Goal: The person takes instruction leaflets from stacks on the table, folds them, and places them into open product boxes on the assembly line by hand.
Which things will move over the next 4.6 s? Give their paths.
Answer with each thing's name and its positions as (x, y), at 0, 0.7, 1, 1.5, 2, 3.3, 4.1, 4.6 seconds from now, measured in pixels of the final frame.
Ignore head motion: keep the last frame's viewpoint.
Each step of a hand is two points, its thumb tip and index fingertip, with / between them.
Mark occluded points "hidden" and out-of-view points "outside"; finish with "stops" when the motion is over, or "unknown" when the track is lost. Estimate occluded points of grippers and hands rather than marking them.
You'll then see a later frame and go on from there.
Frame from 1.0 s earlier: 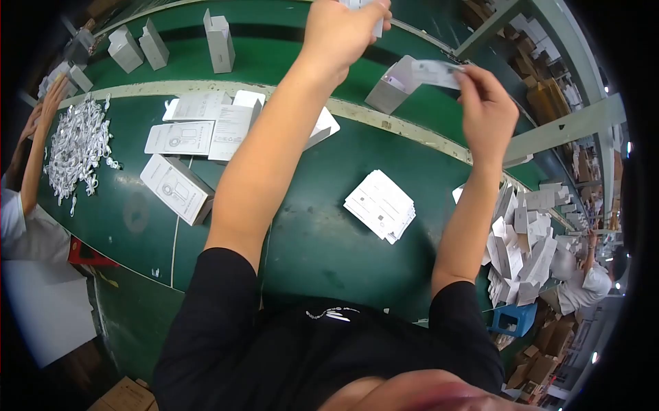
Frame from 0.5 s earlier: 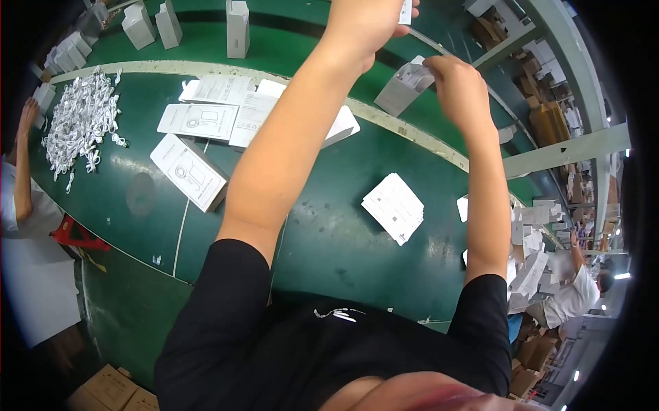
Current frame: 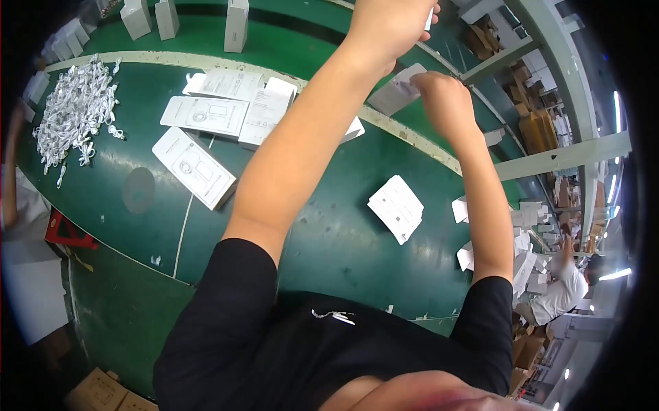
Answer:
bunch of folded white leaflets: (428, 18) (439, 4) (522, 70) (507, 262) (415, 249) (336, 201) (338, 207) (338, 195)
folded white instruction leaflet: hidden hidden hidden (513, 273) (490, 277) (481, 103) (462, 101) hidden
left hand: outside/(438, 1) (467, 1)/outside (545, 92)/(527, 79) (495, 285)/(506, 263) (430, 273)/(422, 251) (348, 204)/(353, 192) (343, 209)/(354, 193) (348, 199)/(355, 189)
right hand: (427, 91)/(416, 83) (417, 83)/(416, 78) (511, 169)/(502, 157) (514, 293)/(521, 273) (507, 276)/(505, 267) (491, 102)/(494, 97) (462, 97)/(458, 102) (506, 91)/(501, 93)

